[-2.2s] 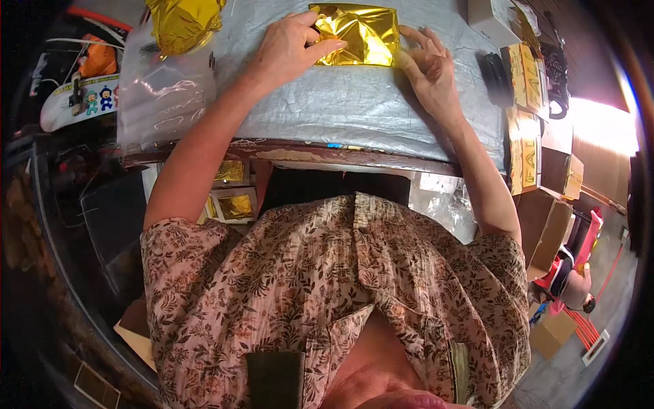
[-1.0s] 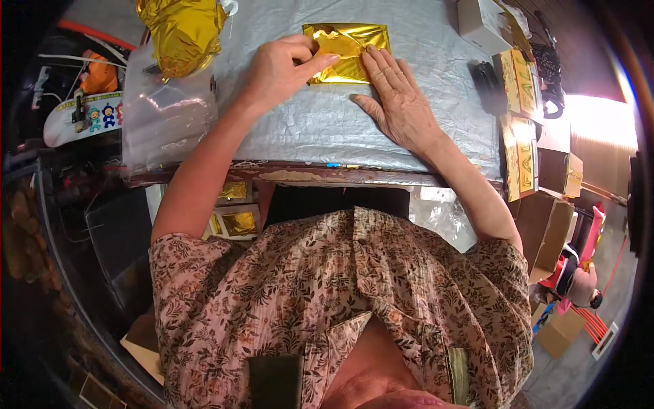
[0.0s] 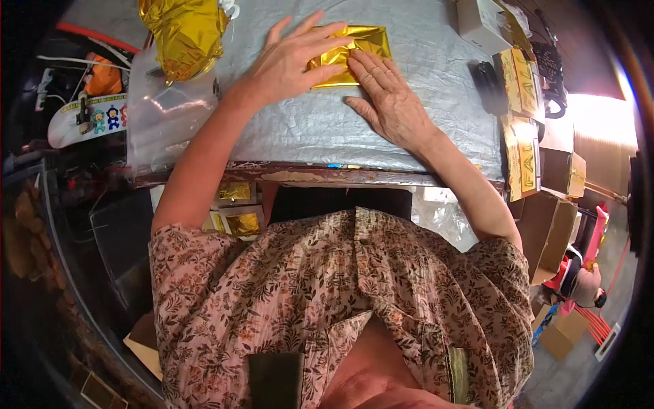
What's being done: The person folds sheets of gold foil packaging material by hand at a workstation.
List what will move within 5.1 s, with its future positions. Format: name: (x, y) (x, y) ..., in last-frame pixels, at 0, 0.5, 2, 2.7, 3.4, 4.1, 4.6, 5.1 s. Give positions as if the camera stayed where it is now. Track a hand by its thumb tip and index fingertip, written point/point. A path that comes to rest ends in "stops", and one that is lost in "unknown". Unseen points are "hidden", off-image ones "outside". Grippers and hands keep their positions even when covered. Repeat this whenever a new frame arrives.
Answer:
folded gold foil balloon: (352, 53) (362, 62) (373, 111) (365, 139) (379, 112) (376, 92) (376, 100) (369, 94)
left hand: (333, 62)/(345, 44) (336, 74)/(339, 61) (339, 92)/(362, 86) (379, 93)/(375, 80) (326, 56)/(342, 55) (344, 71)/(361, 69) (345, 60)/(369, 64) (334, 66)/(353, 69)
right hand: (350, 101)/(355, 59) (363, 86)/(368, 69) (418, 106)/(405, 103) (411, 128)/(403, 119) (423, 98)/(412, 98) (421, 89)/(411, 84) (421, 99)/(410, 93) (412, 104)/(405, 107)

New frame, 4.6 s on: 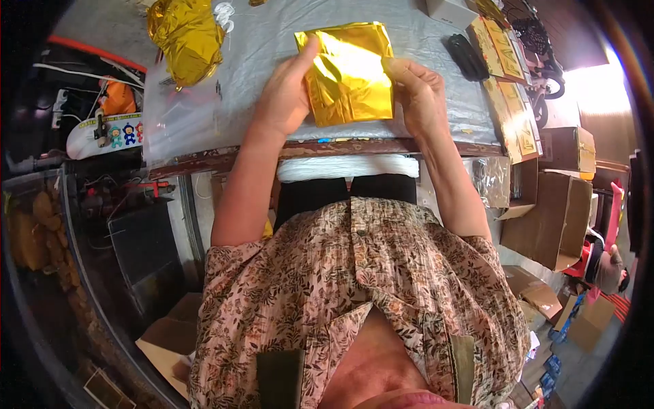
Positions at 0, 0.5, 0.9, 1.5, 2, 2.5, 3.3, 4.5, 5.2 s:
folded gold foil balloon: (347, 74) (340, 70) (391, 74) (541, 142) (540, 141) (326, 65) (329, 67) stops
cardboard backing card: (498, 49) (498, 49) (498, 49) (508, 52) (538, 61) (327, 74) stops
left hand: (311, 42)/(336, 45) (305, 49)/(324, 52) (351, 22)/(374, 40) (503, 80)/(501, 69) (538, 23)/(534, 12) (284, 33)/(282, 29) (337, 82)/(328, 44) stops
right hand: (388, 66)/(379, 65) (381, 72)/(377, 78) (431, 84)/(425, 84) (550, 173)/(547, 164) (547, 163)/(543, 153) (362, 57)/(361, 66) (361, 59)/(367, 61) (321, 33)/(314, 34) (344, 33)/(337, 26)

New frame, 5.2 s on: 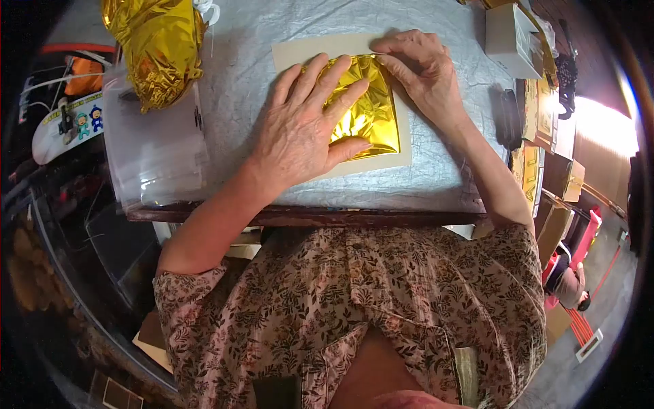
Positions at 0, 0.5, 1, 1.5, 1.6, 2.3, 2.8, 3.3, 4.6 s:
folded gold foil balloon: (356, 108) (355, 109) (352, 107) (349, 106) (351, 116) (351, 103) (351, 103) (351, 102) (399, 96)
cardboard backing card: (343, 106) (343, 106) (343, 106) (343, 106) (343, 106) (343, 106) (343, 106) (346, 103) (398, 103)
left hand: (367, 144)/(363, 85) (363, 143)/(364, 81) (364, 147)/(362, 80) (322, 156)/(325, 79) unknown
right hand: (384, 61)/(377, 47) (385, 55)/(386, 48) (381, 141)/(376, 83) (387, 135)/(377, 91) (393, 138)/(388, 125) (431, 101)/(424, 71) (412, 73)/(420, 76) (396, 80)/(400, 84) (440, 108)/(434, 110)

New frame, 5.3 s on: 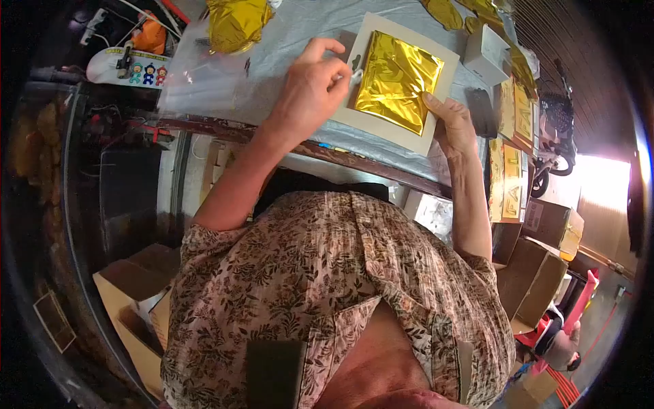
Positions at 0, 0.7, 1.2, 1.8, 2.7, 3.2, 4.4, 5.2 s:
folded gold foil balloon: (400, 82) (408, 119) (376, 119) (402, 117) (426, 128) (413, 124) (405, 118) (396, 100)
cardboard backing card: (396, 84) (397, 127) (364, 125) (381, 115) (417, 130) (412, 128) (401, 125) (395, 107)
clear plastic bag: (209, 74) (209, 74) (209, 74) (213, 81) (332, 82) (334, 81) (323, 88) (322, 84)
left hand: (344, 75)/(343, 74) (344, 123)/(325, 62) (339, 114)/(312, 69) (213, 78)/(214, 70) (366, 86)/(352, 79) (357, 103)/(342, 82) (346, 90)/(341, 79) (331, 90)/(322, 89)
right hand: (426, 97)/(418, 98) (432, 140)/(420, 134) (406, 135)/(398, 135) (419, 141)/(411, 134) (448, 146)/(442, 146) (441, 129)/(437, 137) (432, 123)/(431, 130) (422, 111)/(424, 118)

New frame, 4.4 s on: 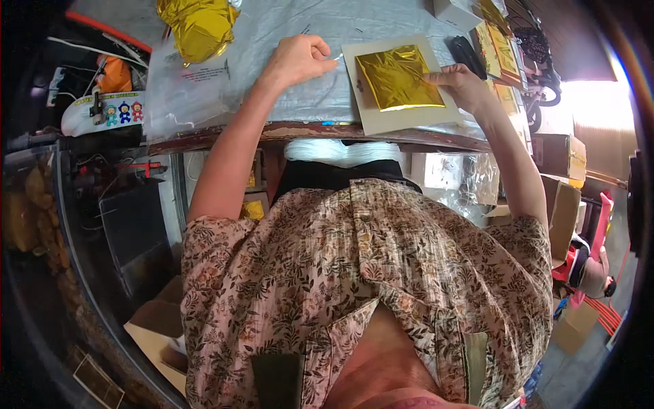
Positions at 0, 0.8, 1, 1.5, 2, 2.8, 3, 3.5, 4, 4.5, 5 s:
folded gold foil balloon: (399, 79) (383, 64) (386, 62) (383, 63) (380, 61) (372, 60) (368, 65) (354, 43) (341, 61) (342, 58) (335, 66)
cardboard backing card: (399, 85) (385, 70) (388, 66) (385, 64) (382, 64) (373, 62) (370, 68) (353, 46) (337, 64) (338, 63) (331, 68)
clear plastic bag: (309, 70) (310, 66) (313, 64) (330, 62) (328, 62) (326, 61) (329, 64) (322, 47) (302, 64) (303, 63) (322, 66)
left hand: (333, 65)/(324, 56) (319, 69)/(310, 69) (335, 70)/(326, 71) (344, 78)/(335, 77) (343, 80)/(334, 81) (337, 68)/(331, 73) (338, 74)/(330, 77) (340, 60)/(330, 62) (283, 35)/(318, 16) (361, 63)/(353, 41) (368, 68)/(361, 48)
right hand: (426, 77)/(426, 84) (411, 69)/(415, 75) (413, 65)/(418, 72) (407, 64)/(408, 72) (406, 63)/(407, 70) (398, 60)/(397, 69) (392, 64)/(394, 73) (373, 51)/(386, 66) (379, 74)/(372, 75) (374, 74)/(371, 79) (372, 87)/(371, 104)

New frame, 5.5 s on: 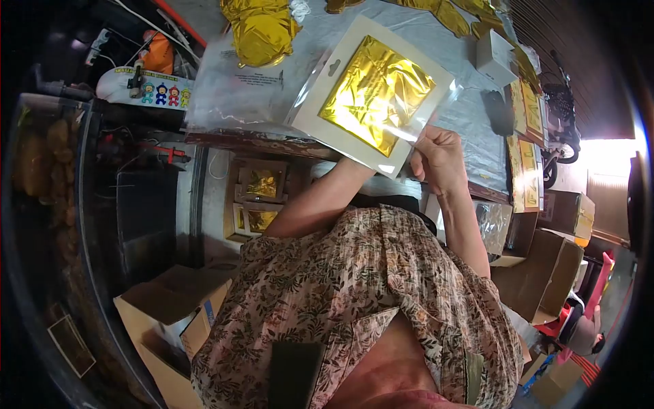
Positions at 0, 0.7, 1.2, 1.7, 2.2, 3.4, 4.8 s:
folded gold foil balloon: (377, 95) (398, 81) (422, 91) (417, 103) (408, 112) (381, 118) (384, 136)
cardboard backing card: (372, 96) (394, 82) (423, 90) (417, 102) (410, 108) (384, 114) (395, 134)
clear plastic bag: (370, 95) (392, 81) (423, 90) (417, 102) (410, 108) (386, 114) (396, 134)
left hand: (387, 105)/(408, 102) (369, 81)/(390, 75) (365, 73)/(380, 84) (388, 101)/(393, 85) (385, 122)/(391, 102) (364, 85)/(367, 77) (384, 111)/(387, 105)
right hand: (408, 128)/(403, 142) (423, 120)/(418, 133) (451, 129)/(446, 142) (447, 135)/(443, 148) (439, 137)/(435, 145) (432, 131)/(428, 120) (420, 137)/(418, 134)

